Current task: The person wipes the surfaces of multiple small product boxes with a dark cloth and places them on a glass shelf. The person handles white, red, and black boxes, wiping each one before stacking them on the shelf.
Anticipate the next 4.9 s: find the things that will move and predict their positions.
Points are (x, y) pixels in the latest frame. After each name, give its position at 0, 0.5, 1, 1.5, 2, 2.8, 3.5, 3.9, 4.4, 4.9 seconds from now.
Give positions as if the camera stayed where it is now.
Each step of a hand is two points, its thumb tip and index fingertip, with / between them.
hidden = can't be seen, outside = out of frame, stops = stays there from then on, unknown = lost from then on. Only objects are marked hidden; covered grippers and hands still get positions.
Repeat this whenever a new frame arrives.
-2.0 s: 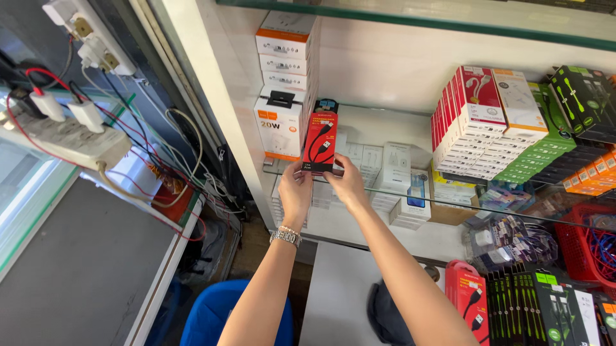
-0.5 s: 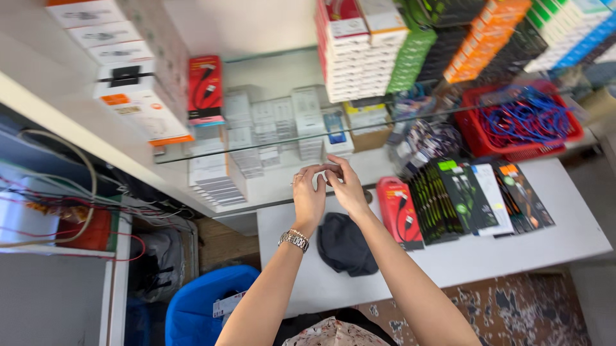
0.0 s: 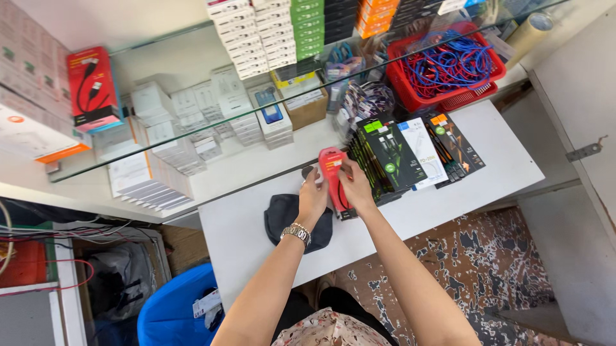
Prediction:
red cable boxes: (336, 180) (339, 183) (338, 183) (333, 173) (250, 186) (257, 196) (217, 200) (136, 156) (74, 109) (77, 93)
dark gray cloth: (292, 221) (292, 221) (292, 221) (292, 221) (294, 226) (278, 164) (302, 227) stops
left hand: (325, 180)/(315, 168) (334, 192)/(337, 186) (332, 189)/(335, 189) (333, 182)/(326, 174) (256, 199)/(249, 187) (260, 204)/(258, 192) (207, 201)/(197, 193) (134, 205)/(134, 194) (74, 164)/(63, 157) (87, 151)/(68, 134)
right hand: (341, 174)/(345, 162) (348, 192)/(356, 183) (353, 194)/(355, 183) (348, 185)/(350, 175) (296, 247)/(283, 225) (273, 160)/(274, 158) (242, 220)/(237, 212) (154, 186)/(155, 171) (101, 159)/(96, 131) (104, 143)/(94, 107)

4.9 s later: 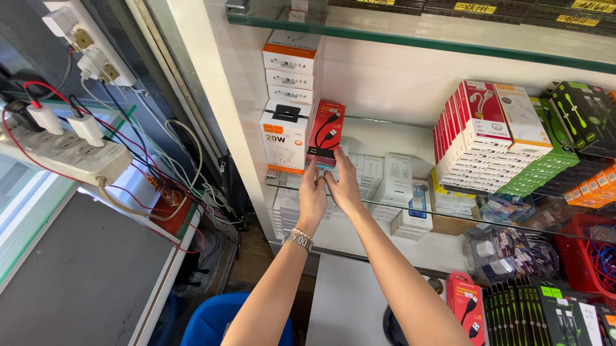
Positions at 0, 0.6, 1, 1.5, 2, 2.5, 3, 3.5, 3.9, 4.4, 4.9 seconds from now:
red cable boxes: (468, 308) (468, 308) (468, 308) (468, 308) (462, 298) (458, 289) (431, 293) (439, 303) (405, 286) (448, 308) (441, 316)
dark gray cloth: (395, 327) (395, 327) (403, 327) (451, 313) (446, 321) (469, 284) (430, 264) (446, 288) (468, 281) (451, 280) (450, 288)
left hand: (320, 176)/(313, 158) (374, 222)/(380, 214) (412, 275)/(414, 267) (443, 294)/(431, 285) (457, 294)/(454, 300) (454, 298)/(445, 278) (434, 307)/(431, 280) (428, 293)/(426, 274) (399, 273)/(394, 260) (444, 289)/(441, 279) (449, 314)/(437, 295)
right hand: (326, 174)/(337, 148) (384, 221)/(383, 209) (408, 319)/(416, 287) (475, 325)/(498, 310) (472, 336)/(486, 314) (500, 289)/(495, 280) (457, 274)/(460, 260) (459, 293)/(443, 285) (477, 293)/(470, 279) (460, 281)/(477, 262) (455, 287)/(461, 269)

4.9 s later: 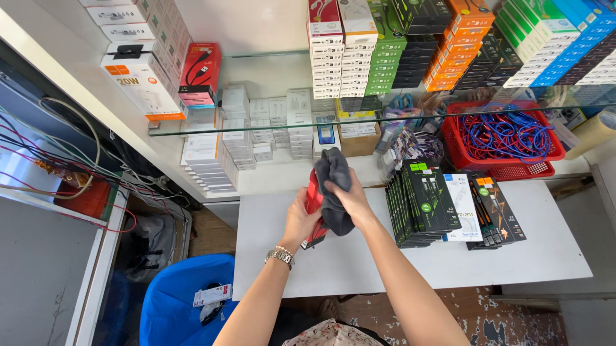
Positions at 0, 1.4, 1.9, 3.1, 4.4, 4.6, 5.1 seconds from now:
red cable boxes: (315, 209) (268, 171) (211, 96) (197, 64) stops
dark gray cloth: (334, 190) (354, 227) stops
left hand: (326, 207)/(316, 195) (262, 184)/(261, 175) (195, 130)/(196, 123) (192, 98)/(202, 103) (318, 166)/(321, 167) (343, 174)/(347, 174) (385, 183)/(388, 183)
right hand: (328, 184)/(336, 170) (281, 203)/(282, 183) (218, 121)/(228, 113) (198, 91)/(204, 68) (332, 166)/(327, 160) (358, 177)/(353, 171) (403, 185)/(402, 177)

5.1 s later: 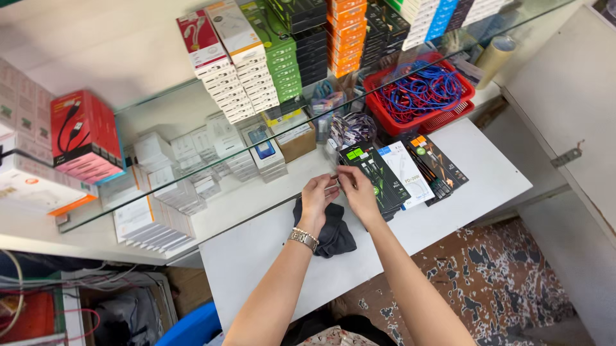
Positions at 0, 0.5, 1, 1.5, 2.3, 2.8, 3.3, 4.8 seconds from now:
dark gray cloth: (329, 232) (329, 232) (329, 232) (311, 227) (301, 185) (295, 203) (301, 197) (314, 244)
black and green cable boxes: (375, 177) (372, 180) (318, 180) (272, 225) (284, 209) (264, 200) (271, 221) (167, 148)
left hand: (327, 178)/(330, 176) (361, 177)/(354, 175) (322, 176)/(315, 173) (272, 223)/(271, 218) (289, 213)/(286, 211) (272, 205)/(272, 198) (258, 222)/(262, 217) (160, 184)/(149, 177)
right hand: (342, 176)/(340, 168) (385, 165)/(393, 153) (347, 175)/(343, 166) (321, 244)/(308, 226) (294, 172)/(301, 161) (288, 193)/(292, 183) (296, 196)/(303, 184) (182, 163)/(183, 144)

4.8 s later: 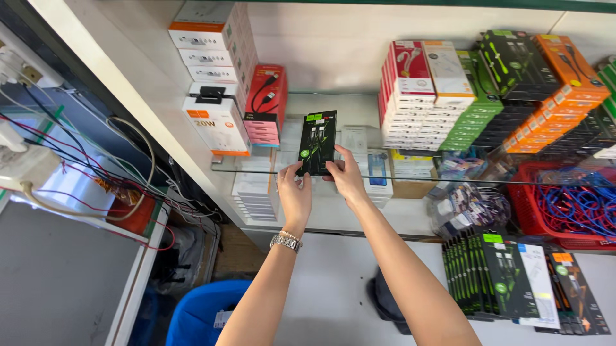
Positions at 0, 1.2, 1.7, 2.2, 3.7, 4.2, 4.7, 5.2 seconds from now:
dark gray cloth: (388, 300) (388, 300) (388, 300) (388, 300) (388, 300) (393, 288) (398, 262) (431, 221)
black and green cable boxes: (317, 143) (297, 121) (295, 121) (299, 118) stops
black and green cable boxes: (506, 274) (506, 274) (506, 274) (506, 274) (500, 266) (406, 237) (377, 241) (425, 255)
left hand: (307, 175)/(301, 164) (300, 155)/(284, 138) (301, 155)/(284, 138) (300, 160)/(287, 139) (495, 268)/(475, 257) (405, 240)/(396, 229) (374, 246)/(367, 234) (425, 258)/(421, 241)
right hand: (328, 164)/(335, 147) (303, 153)/(312, 129) (302, 153)/(312, 130) (310, 153)/(324, 132) (521, 281)/(530, 270) (425, 275)/(432, 257) (416, 257)/(420, 243) (454, 224)/(458, 214)

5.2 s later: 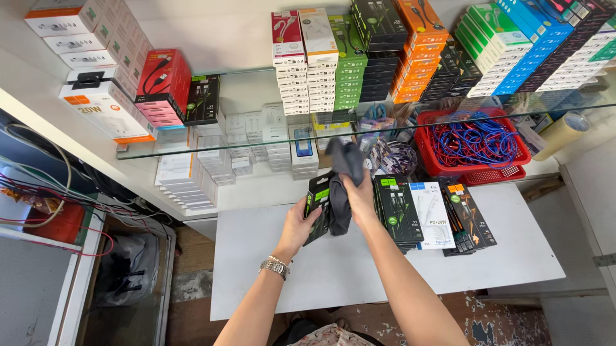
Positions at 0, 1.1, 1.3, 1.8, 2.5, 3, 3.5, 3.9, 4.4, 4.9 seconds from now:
dark gray cloth: (344, 183) (352, 185) (330, 174) (331, 205) (329, 199) (331, 196) (327, 200) (332, 227) (336, 253) (336, 253)
black and green cable boxes: (320, 207) (315, 213) (306, 195) (288, 189) (306, 205) (308, 205) (296, 201) (284, 212) (269, 197) (183, 109)
left hand: (320, 209)/(317, 196) (310, 202)/(313, 191) (302, 185)/(302, 174) (276, 177)/(283, 172) (307, 186)/(293, 174) (304, 188)/(292, 177) (288, 181)/(300, 179) (266, 192)/(275, 191) (267, 190)/(259, 185) (199, 143)/(186, 133)
right hand: (340, 175)/(347, 166) (356, 176)/(352, 173) (325, 190)/(331, 175) (326, 196)/(337, 183) (334, 176)/(320, 177) (333, 174)/(317, 178) (319, 189)/(325, 179) (330, 231)/(339, 216) (300, 212)/(293, 201) (229, 134)/(230, 125)

